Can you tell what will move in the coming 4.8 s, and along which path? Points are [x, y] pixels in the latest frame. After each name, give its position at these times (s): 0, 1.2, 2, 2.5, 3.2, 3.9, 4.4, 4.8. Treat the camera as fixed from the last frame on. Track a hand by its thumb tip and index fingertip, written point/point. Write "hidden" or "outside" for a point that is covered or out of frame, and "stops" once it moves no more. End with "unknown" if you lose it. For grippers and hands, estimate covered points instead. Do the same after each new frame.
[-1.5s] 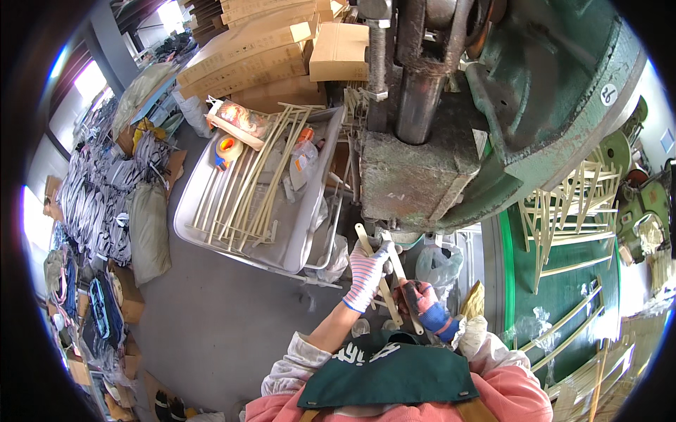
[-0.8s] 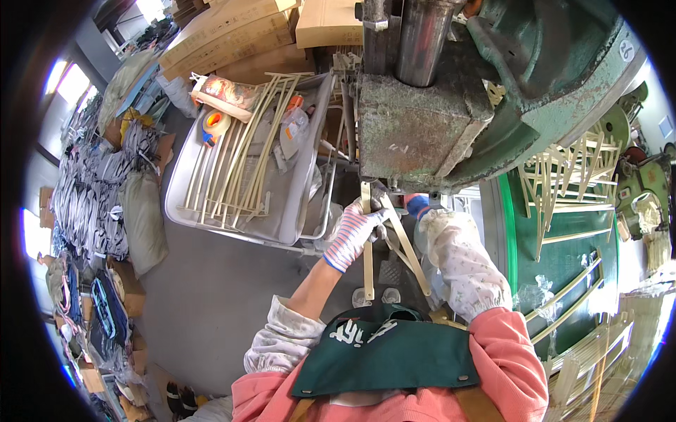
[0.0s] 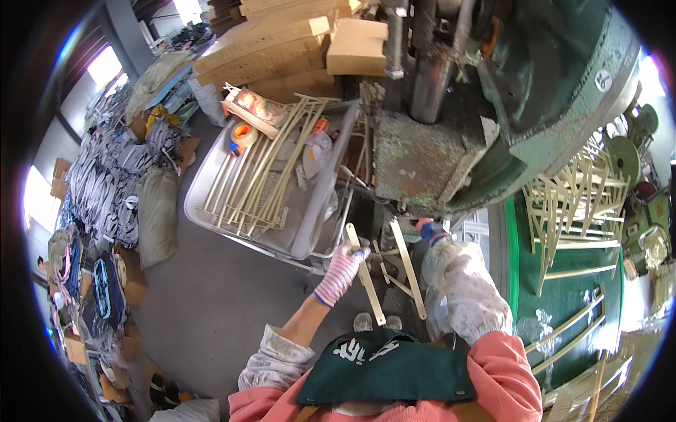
cream metal folding frame: [387, 272] [372, 287] [378, 279] [392, 265] [383, 261] [388, 254] [387, 250] [349, 295]
left hand: [366, 249]/[364, 246] [298, 318]/[291, 297] [355, 262]/[356, 271] [392, 235]/[390, 250] [366, 252]/[365, 256] [355, 248]/[353, 256] [356, 244]/[353, 249] [300, 277]/[282, 264]
right hand: [419, 206]/[411, 202] [373, 309]/[365, 299] [399, 250]/[395, 238] [404, 247]/[406, 223] [407, 251]/[404, 221] [418, 264]/[415, 273] [421, 259]/[418, 273] [436, 273]/[432, 276]

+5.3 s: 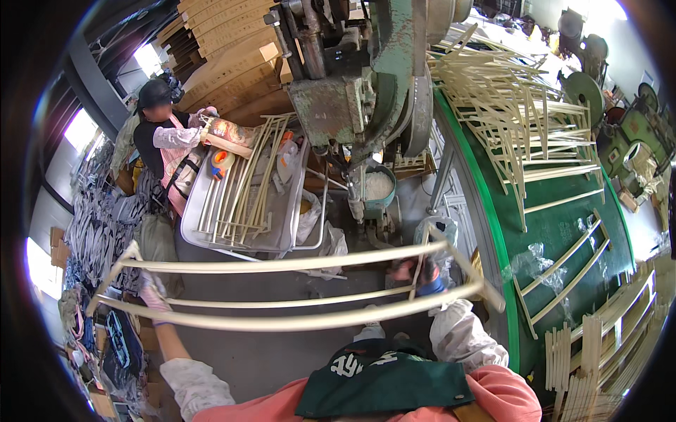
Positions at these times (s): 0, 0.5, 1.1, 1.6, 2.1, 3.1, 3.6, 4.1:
cream metal folding frame: [296, 290] [347, 299] [361, 226] [361, 227] [357, 231] [357, 225] [364, 229] [355, 228]
left hand: [146, 276]/[152, 273] [333, 300]/[341, 290] [353, 198]/[352, 208] [361, 201]/[356, 215] [353, 212]/[352, 222] [348, 201]/[354, 201] [348, 198]/[352, 192] [343, 194]/[349, 187]
right hand: [425, 252]/[402, 257] [362, 280]/[367, 291] [377, 209]/[375, 217] [374, 207]/[372, 217] [399, 198]/[400, 200] [391, 197]/[390, 195] [362, 190]/[362, 183] [361, 190]/[363, 199]

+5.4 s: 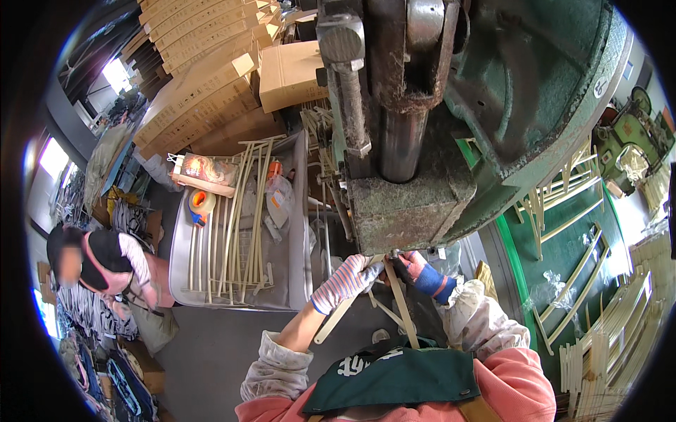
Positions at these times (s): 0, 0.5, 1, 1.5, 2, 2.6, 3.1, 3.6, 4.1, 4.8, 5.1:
cream metal folding frame: [372, 298] [384, 295] [386, 286] [384, 281] [385, 314] [505, 337] [567, 326] [599, 211] [546, 109] [525, 118] [525, 118]
clear plastic wrap strip: [551, 292] [551, 292] [551, 292] [551, 292] [551, 292] [551, 292] [551, 292] [551, 292] [551, 292] [543, 288] [569, 295]
left hand: [382, 266]/[385, 271] [380, 276]/[368, 254] [350, 295]/[352, 307] [354, 296]/[357, 306] [332, 326]/[325, 324] [490, 343]/[493, 300] [575, 326]/[578, 319] [618, 306]/[627, 300] [558, 290]/[569, 281] [514, 287]/[514, 281] [538, 300]/[551, 286]
right hand: [391, 254]/[382, 261] [395, 290]/[401, 261] [426, 278]/[427, 288] [428, 277]/[431, 288] [448, 313]/[451, 306] [556, 322]/[546, 329] [623, 354]/[640, 333] [597, 316]/[609, 298] [563, 118]/[565, 119] [569, 289]/[569, 288] [526, 344]/[533, 338]

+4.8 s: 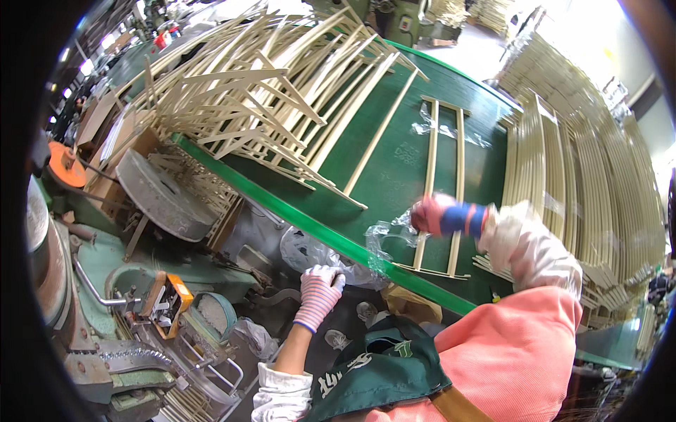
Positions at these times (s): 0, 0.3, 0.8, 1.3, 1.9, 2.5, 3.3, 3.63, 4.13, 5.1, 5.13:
cream metal folding frame: [444, 179] [445, 185] [481, 149] [542, 118] [489, 261] [292, 368] [261, 376] [258, 375] [269, 386] outside [265, 420]
clear plastic wrap strip: [391, 234] [430, 219] [422, 193] [427, 205] stops
left hand: [342, 276]/[338, 269] [391, 254]/[395, 231] [425, 214]/[419, 199] [437, 175]/[421, 144] [387, 313]/[350, 294] [272, 355]/[267, 340] [246, 376]/[232, 368] [255, 377]/[250, 366] [258, 369]/[254, 363] unknown
right hand: [416, 224]/[416, 222] [430, 283]/[434, 271] [508, 201]/[516, 196] [632, 158]/[637, 154] [613, 225]/[625, 186] [292, 362]/[288, 357] [295, 376]/[270, 357] [289, 371]/[267, 360] [288, 382]/[279, 373] [341, 224]/[338, 232] [353, 196]/[351, 203]

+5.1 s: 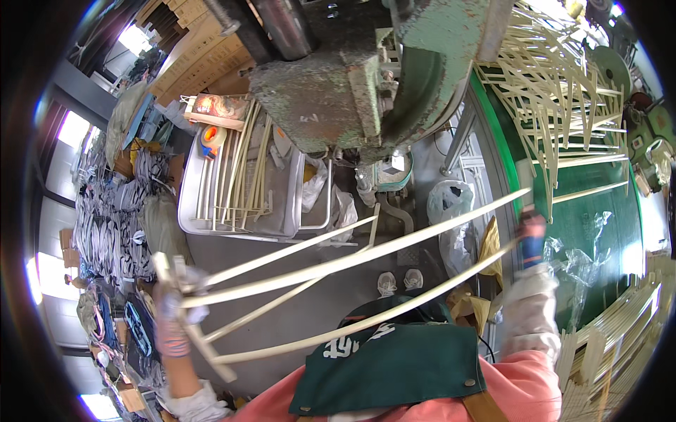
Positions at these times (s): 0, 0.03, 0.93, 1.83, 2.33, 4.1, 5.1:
cream metal folding frame: [343, 280] [352, 274] [381, 224] [376, 224] [380, 228] [368, 222] [358, 227]
left hand: [165, 282]/[181, 274] [190, 283]/[205, 272] [359, 189]/[350, 189] [368, 185]/[355, 187] [356, 202]/[357, 199] [332, 249]/[306, 227] [337, 250]/[344, 232]
right hand: [525, 215]/[518, 218] [549, 209]/[544, 211] [415, 220]/[411, 219] [395, 184]/[391, 182] [384, 175]/[377, 172] [380, 266]/[367, 257] [390, 209]/[385, 184]

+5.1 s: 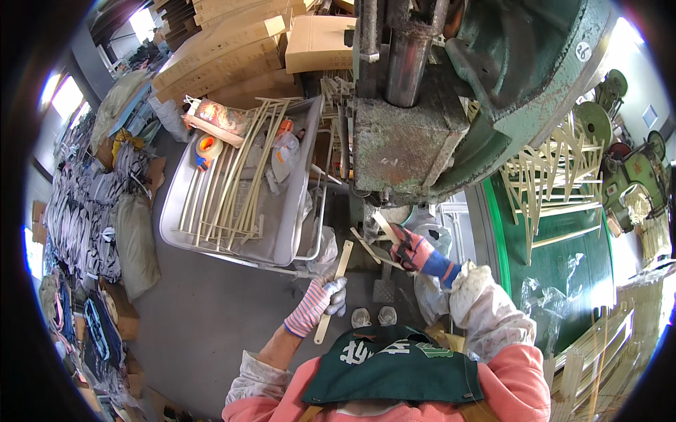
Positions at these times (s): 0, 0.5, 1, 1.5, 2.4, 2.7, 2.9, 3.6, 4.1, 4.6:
cream metal folding frame: [364, 264] [374, 254] [375, 252] [371, 250] [371, 250] [373, 245] [374, 243] [372, 240] [302, 311] [326, 317]
left hand: [345, 284]/[352, 267] [363, 253]/[369, 233] [360, 252]/[368, 242] [345, 247]/[353, 245] [339, 252]/[339, 262] [340, 251]/[340, 262] [338, 252]/[337, 262] [345, 252]/[333, 246] [189, 282]/[182, 271] [184, 337]/[187, 335]
right hand: [395, 248]/[390, 225] [391, 251]/[389, 226] [397, 246]/[384, 218] [399, 241]/[394, 216] [410, 247]/[410, 258] [407, 248]/[406, 259] [406, 250]/[405, 260] [407, 252]/[405, 260] [437, 278]/[435, 278] [458, 277]/[452, 278]

